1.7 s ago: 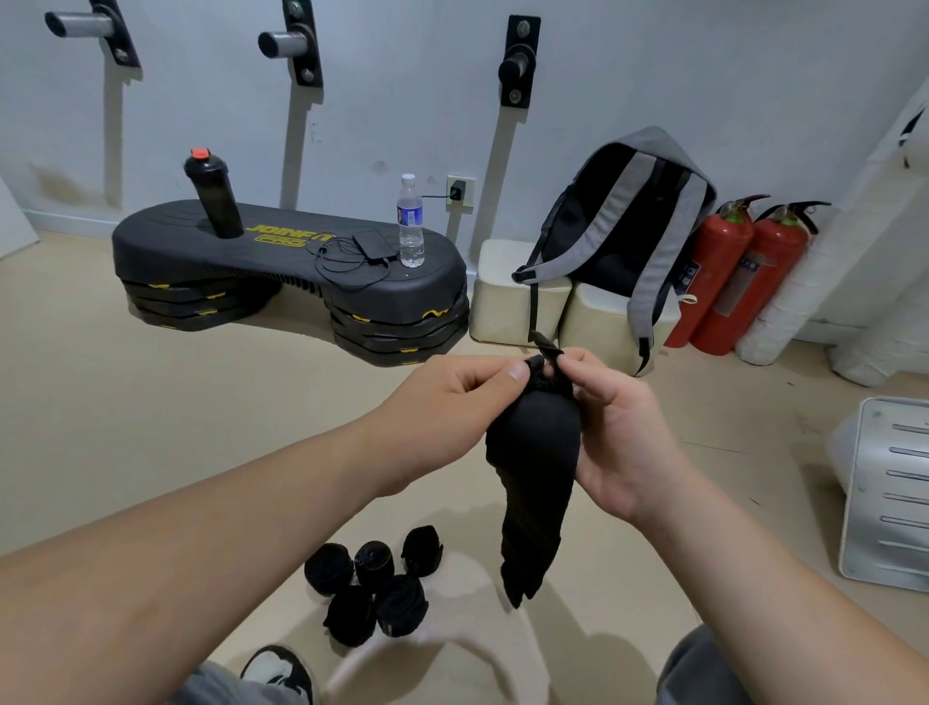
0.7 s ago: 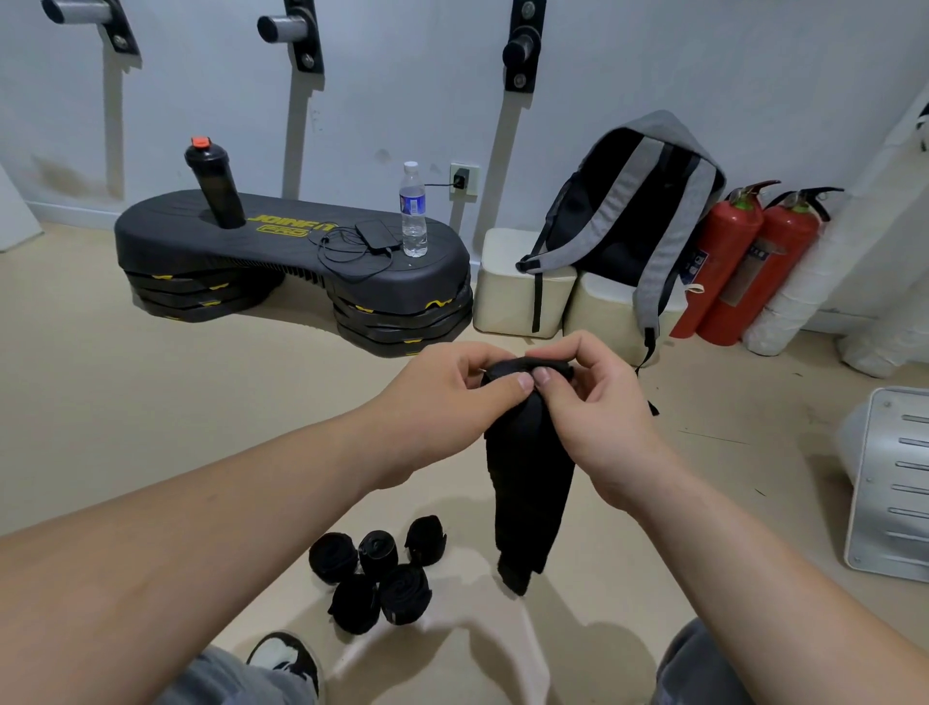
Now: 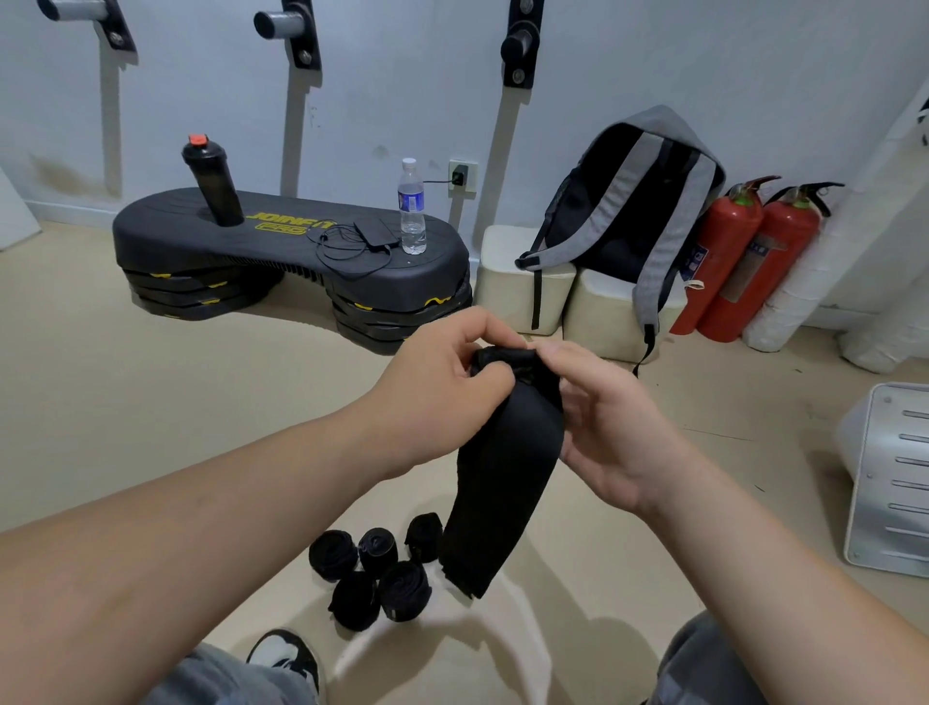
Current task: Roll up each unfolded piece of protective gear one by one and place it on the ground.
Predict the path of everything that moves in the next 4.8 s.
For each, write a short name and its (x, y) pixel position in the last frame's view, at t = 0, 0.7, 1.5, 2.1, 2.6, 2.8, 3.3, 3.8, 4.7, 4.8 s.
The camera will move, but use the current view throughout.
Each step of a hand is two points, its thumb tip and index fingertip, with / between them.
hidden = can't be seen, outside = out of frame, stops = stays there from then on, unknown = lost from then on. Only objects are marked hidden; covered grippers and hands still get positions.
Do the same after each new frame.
left hand: (501, 368)/(527, 357) (510, 389)/(550, 365) (522, 370)/(539, 349) (517, 364)/(520, 346) (533, 384)/(527, 361) (527, 355)/(524, 358) (528, 362)/(525, 358) (504, 391)/(516, 354) (516, 388)/(523, 342) (526, 384)/(528, 336)
right hand: (534, 350)/(503, 360) (530, 381)/(520, 355) (537, 349)/(506, 352) (524, 362)/(496, 348) (539, 356)/(527, 351) (529, 369)/(527, 337) (544, 345)/(501, 359) (530, 355)/(520, 342) (540, 326)/(469, 360) (541, 325)/(470, 358)

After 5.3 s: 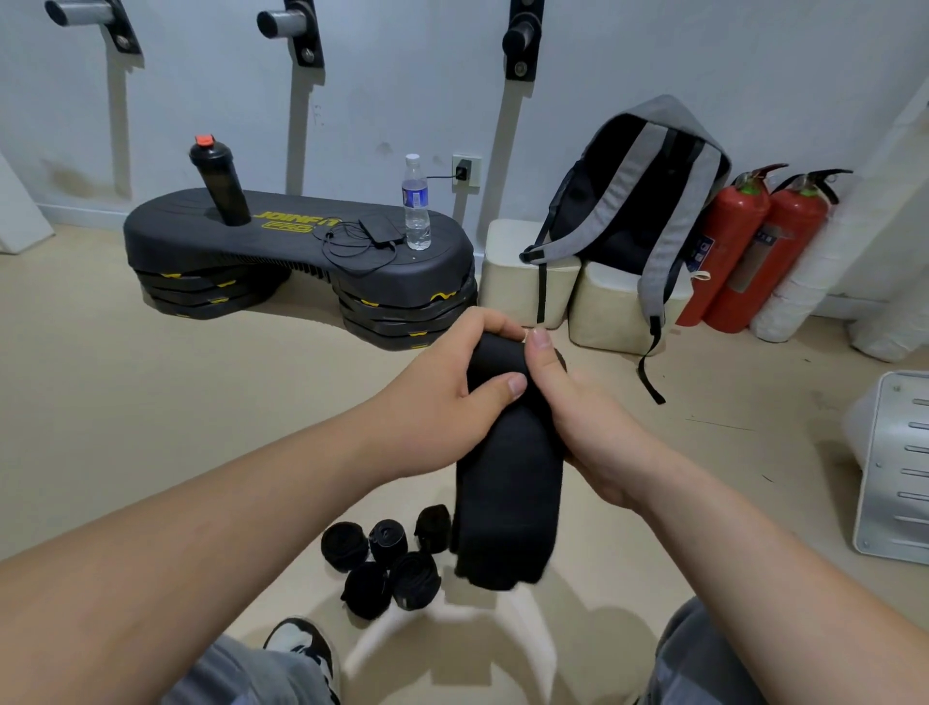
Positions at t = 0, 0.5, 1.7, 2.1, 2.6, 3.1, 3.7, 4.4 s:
black wrist wrap: (512, 443) (507, 409) (518, 391) (510, 402) (504, 383) (542, 346) (550, 344) (501, 380)
left hand: (515, 380)/(526, 345) (513, 340)/(500, 348) (520, 343)/(508, 337) (527, 366)/(518, 316) (489, 302)/(500, 332) (508, 398)/(490, 404) (498, 356)/(496, 388) (505, 341)/(516, 373)
right hand: (532, 328)/(478, 354) (505, 388)/(503, 329) (529, 371)/(507, 319) (544, 322)/(470, 362) (515, 330)/(481, 340) (559, 312)/(532, 320) (536, 347)/(544, 322) (503, 427)/(494, 341)

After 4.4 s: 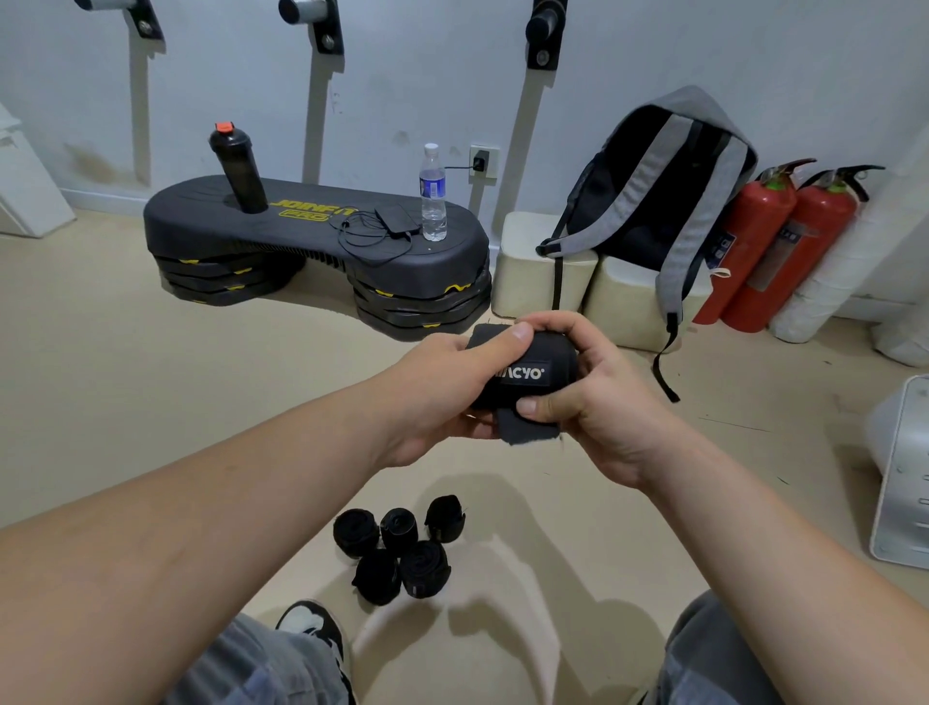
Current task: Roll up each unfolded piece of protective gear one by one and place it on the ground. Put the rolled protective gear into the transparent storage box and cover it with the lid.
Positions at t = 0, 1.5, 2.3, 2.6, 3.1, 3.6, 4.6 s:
black wrist wrap: (523, 371) (529, 428) (498, 524) (475, 543) (467, 547) stops
clear storage box with blue latches: hidden hidden (814, 636) (814, 636) (814, 636) (807, 640) (615, 547)
left hand: (529, 331)/(538, 364) (537, 476)/(519, 424) (504, 550)/(487, 523) (477, 554)/(466, 526) (586, 545)/(580, 527) (700, 618)/(692, 608) (503, 552)/(502, 548)
right hand: (524, 418)/(518, 331) (510, 431)/(515, 417) (511, 502)/(504, 530) (535, 526)/(522, 558) (660, 564)/(653, 588) (764, 650)/(743, 627) (558, 538)/(546, 517)

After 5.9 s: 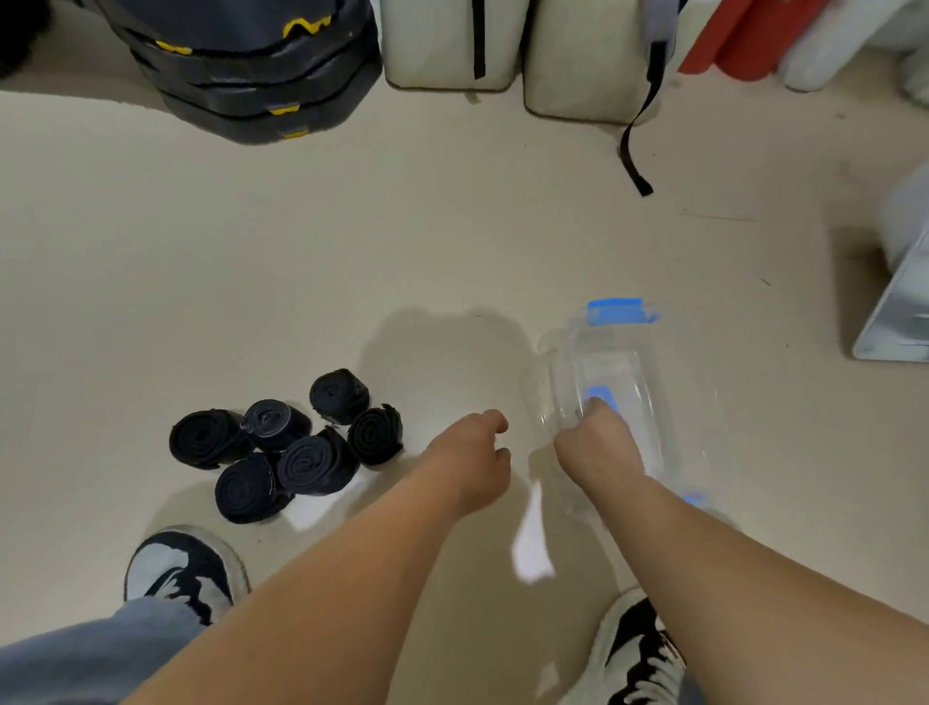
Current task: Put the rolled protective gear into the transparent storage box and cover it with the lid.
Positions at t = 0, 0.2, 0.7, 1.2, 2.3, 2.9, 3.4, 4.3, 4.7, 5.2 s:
black wrist wrap: (376, 435) (376, 435) (376, 435) (376, 435) (349, 428) (475, 375) (486, 403) (518, 371) stops
small black wrist wrap: (274, 424) (274, 424) (274, 424) (274, 424) (281, 426) (292, 362) hidden hidden (474, 411) (459, 409)
black wrist wrap: (338, 395) (338, 395) (338, 395) (338, 395) (346, 384) (466, 318) (472, 362) stops
black wrist wrap: (251, 488) (251, 488) (251, 488) (251, 488) (229, 492) (261, 445) (289, 405) stops
black wrist wrap: (316, 462) (316, 462) (316, 462) hidden (332, 455) (353, 392) (410, 356) (511, 442) (505, 426) (510, 409)
clear storage box with blue latches: (639, 404) (574, 374) (452, 386) (516, 409) (497, 417) stops
left hand: (500, 443)/(500, 419) (460, 422)/(460, 403) (355, 442)/(361, 429) (341, 452)/(331, 416) (315, 480)/(316, 428) (360, 411)/(332, 372) (427, 368)/(398, 364) (527, 456)/(493, 425) (457, 414)/(463, 387) (441, 431)/(445, 413)
right hand: (580, 446)/(575, 429) (527, 423)/(523, 386) (377, 446)/(386, 406) (429, 440)/(457, 367) (350, 438)/(327, 411) (484, 360)/(454, 341) (486, 419)/(453, 391) (552, 372)/(542, 374) (510, 461)/(494, 459) (484, 453)/(474, 457)

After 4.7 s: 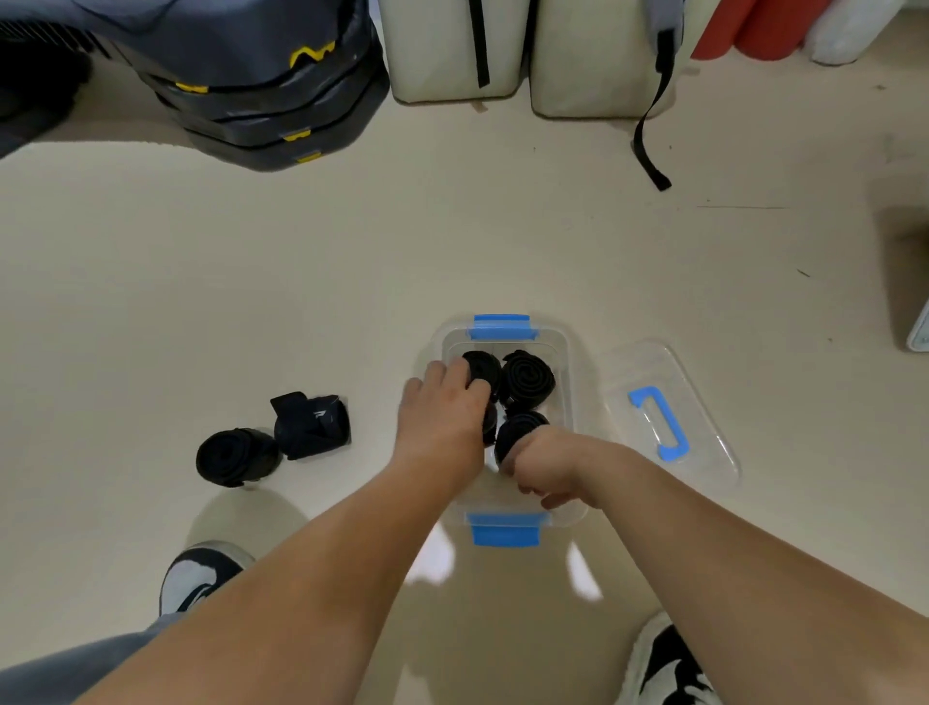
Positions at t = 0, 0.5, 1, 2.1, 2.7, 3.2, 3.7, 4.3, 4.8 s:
black wrist wrap: (237, 456) (237, 456) (243, 450) (290, 411) (455, 401) (477, 480) (490, 486) (492, 491) (491, 494)
black wrist wrap: (312, 424) (312, 424) (295, 428) (326, 379) (550, 395) (540, 487) (541, 511) (521, 492) (525, 494)
left hand: (470, 427)/(475, 399) (454, 445)/(458, 426) (246, 481)/(233, 423) (295, 408)/(267, 395) (481, 411)/(457, 395) (491, 466)/(490, 443) (489, 490)/(495, 450) (480, 492)/(486, 458) (491, 467)/(501, 461)
right hand: (525, 475)/(510, 472) (498, 466)/(489, 471) (319, 443)/(303, 399) (299, 394)/(319, 374) (522, 398)/(530, 349) (514, 461)/(510, 438) (507, 494)/(500, 453) (507, 528)/(509, 477) (517, 511)/(525, 466)

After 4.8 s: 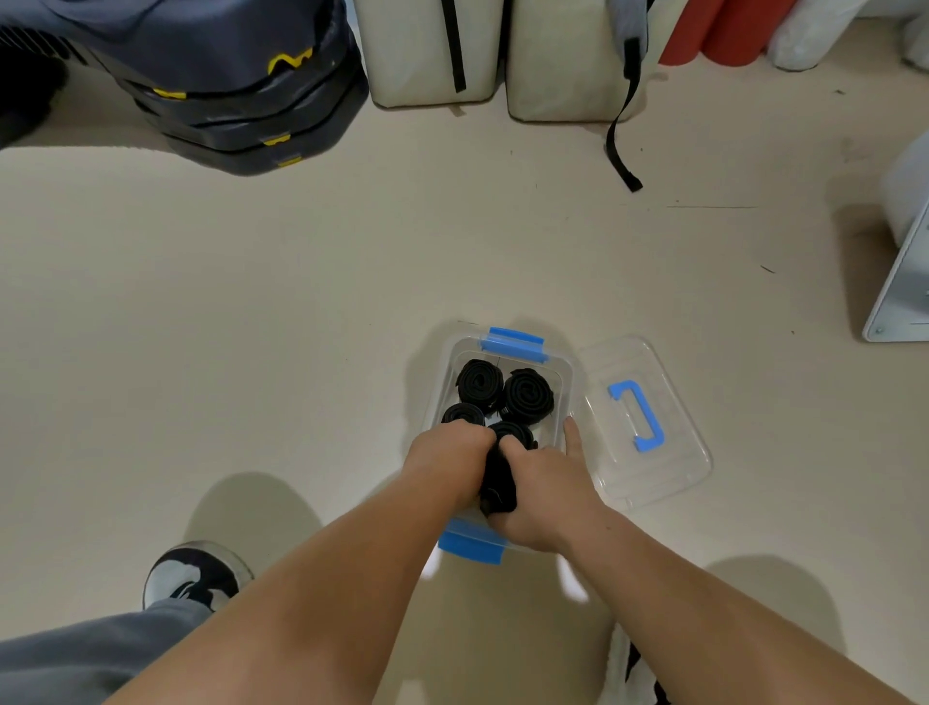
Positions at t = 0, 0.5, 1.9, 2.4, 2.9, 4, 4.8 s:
black wrist wrap: (467, 486) (466, 488) (465, 465) (465, 465) (465, 465) hidden hidden
black wrist wrap: (501, 484) (493, 492) (531, 491) (536, 479) (535, 480) hidden hidden
clear lid with blue handle: (633, 420) (633, 420) (633, 420) (621, 395) (636, 383) (506, 424) (482, 438)
left hand: (468, 460)/(478, 454) (475, 440)/(474, 442) (554, 546)/(531, 503) (558, 527)/(537, 484) (526, 486)/(527, 476) (439, 456)/(415, 466) (396, 447)/(394, 440)
right hand: (492, 500)/(501, 458) (501, 505)/(488, 455) (628, 487)/(650, 493) (615, 469)/(612, 476) (658, 430)/(659, 410) (513, 461)/(519, 423) (529, 378)/(559, 359)

